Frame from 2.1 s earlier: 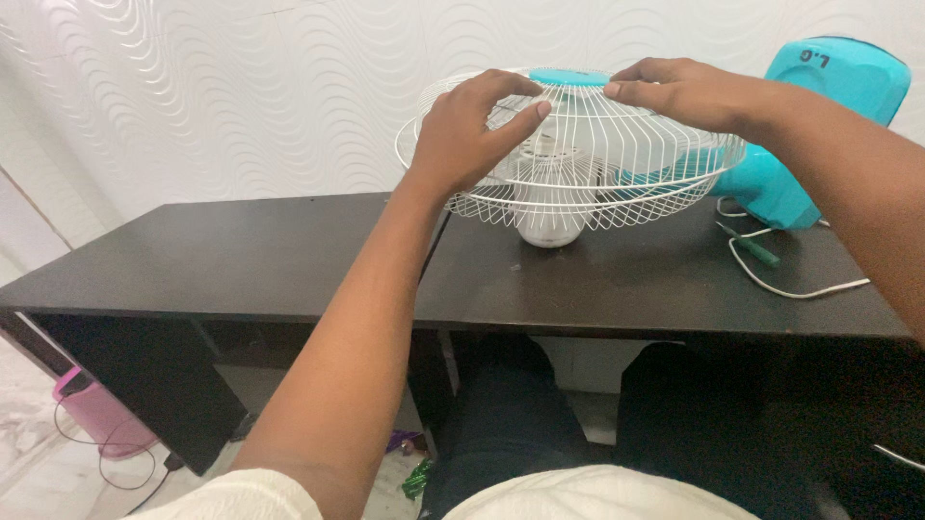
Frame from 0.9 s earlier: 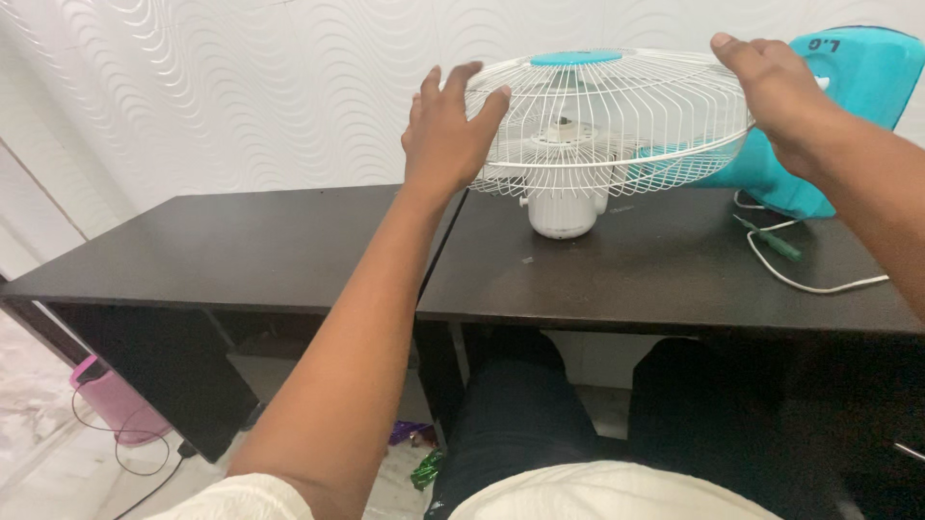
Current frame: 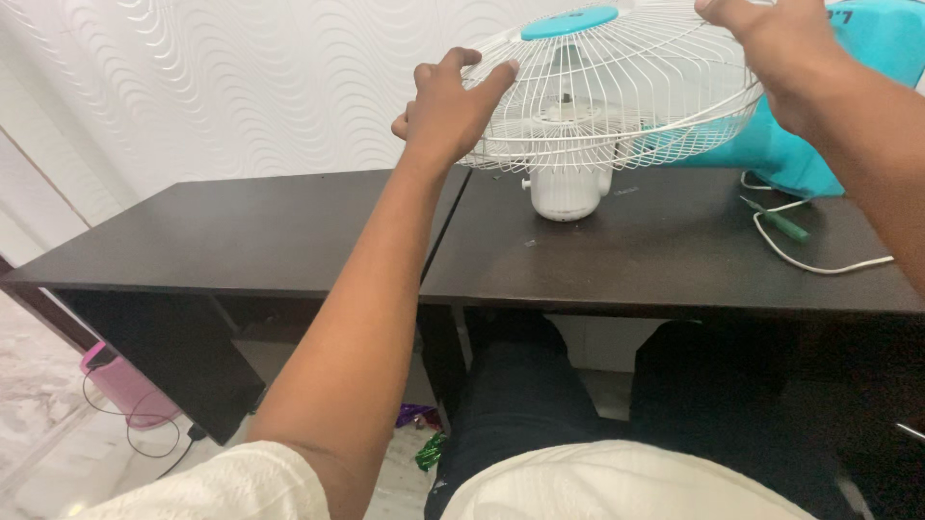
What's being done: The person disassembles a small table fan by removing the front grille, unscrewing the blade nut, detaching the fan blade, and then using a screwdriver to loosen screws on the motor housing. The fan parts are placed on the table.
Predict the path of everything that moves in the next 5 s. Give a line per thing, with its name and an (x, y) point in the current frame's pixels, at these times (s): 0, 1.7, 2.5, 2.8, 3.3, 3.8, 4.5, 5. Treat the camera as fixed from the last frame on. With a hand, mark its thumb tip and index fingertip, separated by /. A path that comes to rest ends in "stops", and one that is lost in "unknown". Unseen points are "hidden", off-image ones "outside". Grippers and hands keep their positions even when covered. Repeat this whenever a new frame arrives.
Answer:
white wire front grille with turquoise centre: (575, 55) outside (246, 151) (265, 208) (326, 232) (342, 222) (313, 220) (313, 220)
left hand: (513, 75)/(472, 59) outside (124, 229)/(183, 212) (160, 280)/(209, 261) (249, 268)/(286, 262) (283, 248)/(210, 277) (489, 58)/(493, 36) (578, 92)/(571, 93)
right hand: (703, 12)/outside outside (354, 210)/(325, 208) (361, 262)/(335, 256) (400, 272)/(382, 255) (426, 251)/(395, 220) (574, 103)/(571, 61) (657, 91)/(666, 81)

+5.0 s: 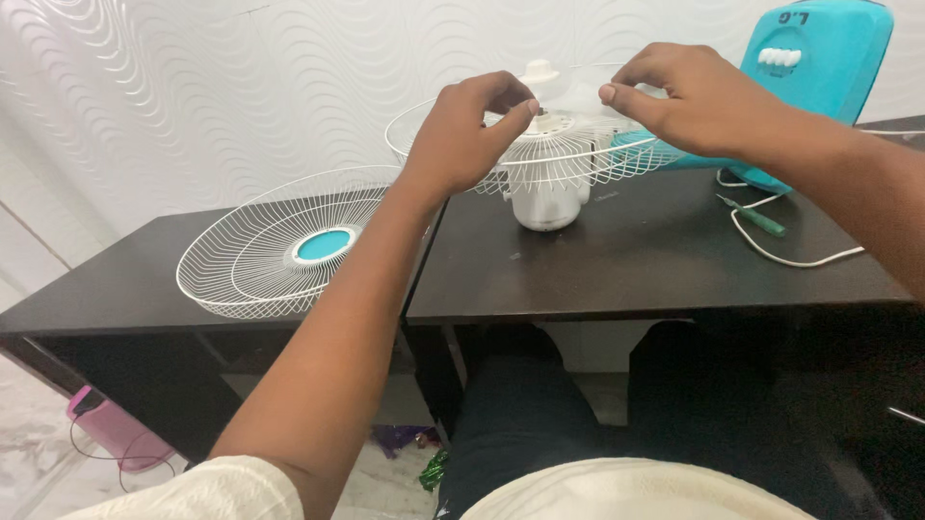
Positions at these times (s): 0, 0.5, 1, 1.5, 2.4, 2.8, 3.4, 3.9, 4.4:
left hand: (532, 105)/(527, 106) (546, 121)/(538, 134) (562, 115)/(549, 121) (529, 99)/(515, 74) (512, 99)/(508, 83) (510, 101)/(509, 86) (511, 101)/(513, 87) (526, 101)/(520, 79) (536, 77)/(534, 63)
right hand: (609, 98)/(618, 88) (628, 86)/(639, 80) (631, 81)/(645, 73) (589, 61)/(593, 48) (532, 80)/(564, 65) (532, 79)/(560, 71) (534, 77)/(556, 68) (538, 82)/(567, 63) (547, 71)/(555, 68)

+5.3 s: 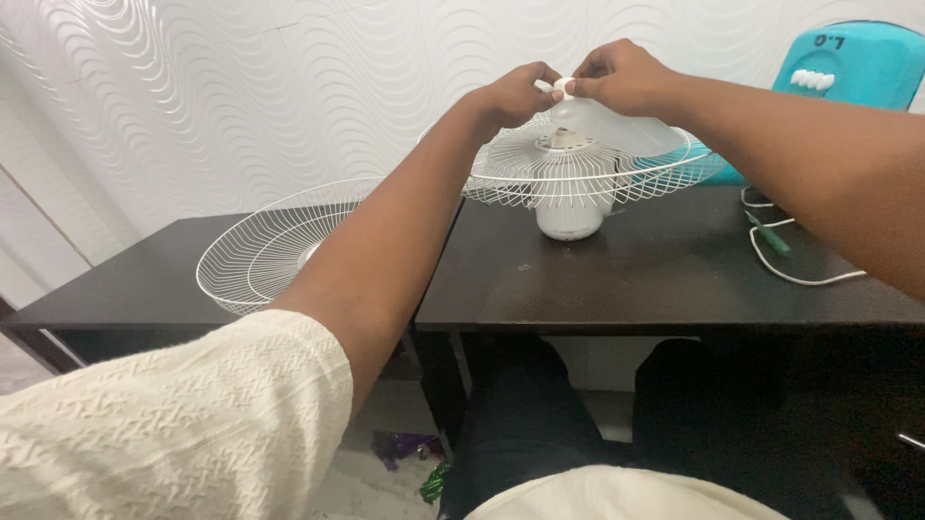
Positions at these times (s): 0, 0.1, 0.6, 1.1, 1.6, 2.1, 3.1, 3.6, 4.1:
left hand: (561, 96)/(558, 85) (561, 95)/(558, 86) (559, 96)/(541, 74) (561, 93)/(546, 81) (558, 96)/(547, 87) stops

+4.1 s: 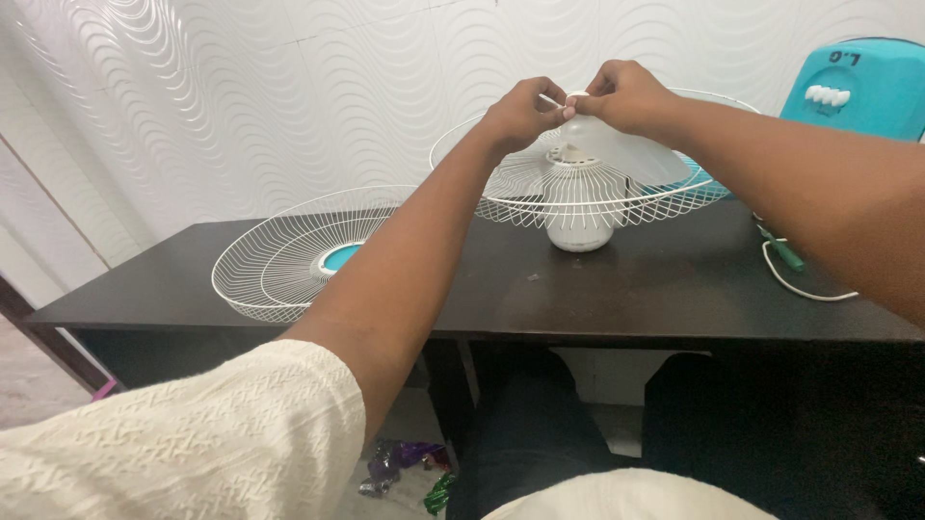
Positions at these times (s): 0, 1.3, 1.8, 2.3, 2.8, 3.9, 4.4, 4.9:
left hand: (575, 114)/(558, 103) (573, 110)/(559, 94) (572, 112)/(565, 94) (572, 111)/(559, 95) (573, 110)/(559, 89) stops

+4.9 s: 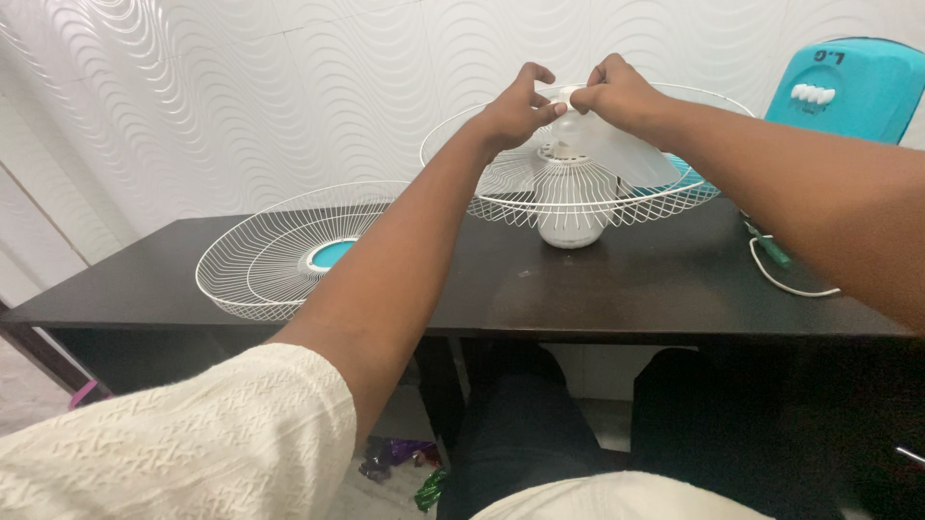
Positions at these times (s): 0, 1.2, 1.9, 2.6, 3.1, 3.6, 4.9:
white plastic blade nut: (569, 97) (570, 95) (569, 96) (568, 99) (568, 98) (568, 97) (574, 76)
left hand: (563, 108)/(551, 83) (564, 107)/(551, 93) (564, 109)/(554, 93) (564, 112)/(560, 93) (563, 112)/(555, 94) (564, 110)/(553, 96) (573, 81)/(562, 81)

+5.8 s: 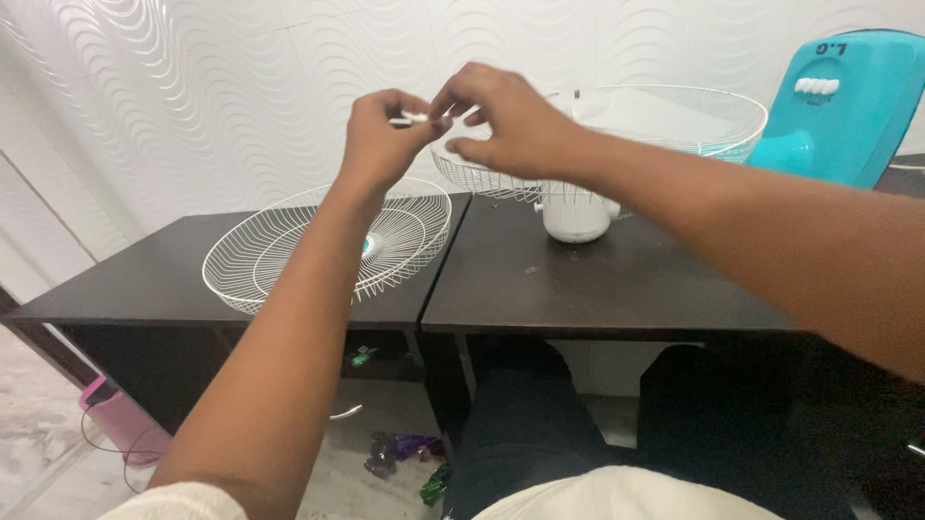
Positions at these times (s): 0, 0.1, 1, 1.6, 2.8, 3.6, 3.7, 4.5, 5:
white plastic blade nut: (418, 118) (387, 153) (379, 272) hidden hidden hidden hidden (360, 271) (360, 271)
translucent plastic fan blade: (603, 111) (603, 111) (603, 111) (603, 111) (596, 106) (597, 112) (597, 112) (588, 49) (496, 62)
left hand: (447, 125)/(430, 117) (419, 162)/(404, 154) (389, 290)/(368, 282) (462, 123)/(447, 122) (581, 67)/(545, 83) (581, 89)/(563, 109) (583, 91)/(563, 109) (580, 33)/(546, 43) (456, 67)/(435, 52)
right hand: (453, 148)/(441, 117) (424, 190)/(414, 164) (430, 279)/(429, 274) (512, 134)/(512, 111) (607, 69)/(615, 110) (606, 88)/(621, 115) (622, 88)/(638, 115) (604, 63)/(618, 76) (525, 56)/(534, 67)

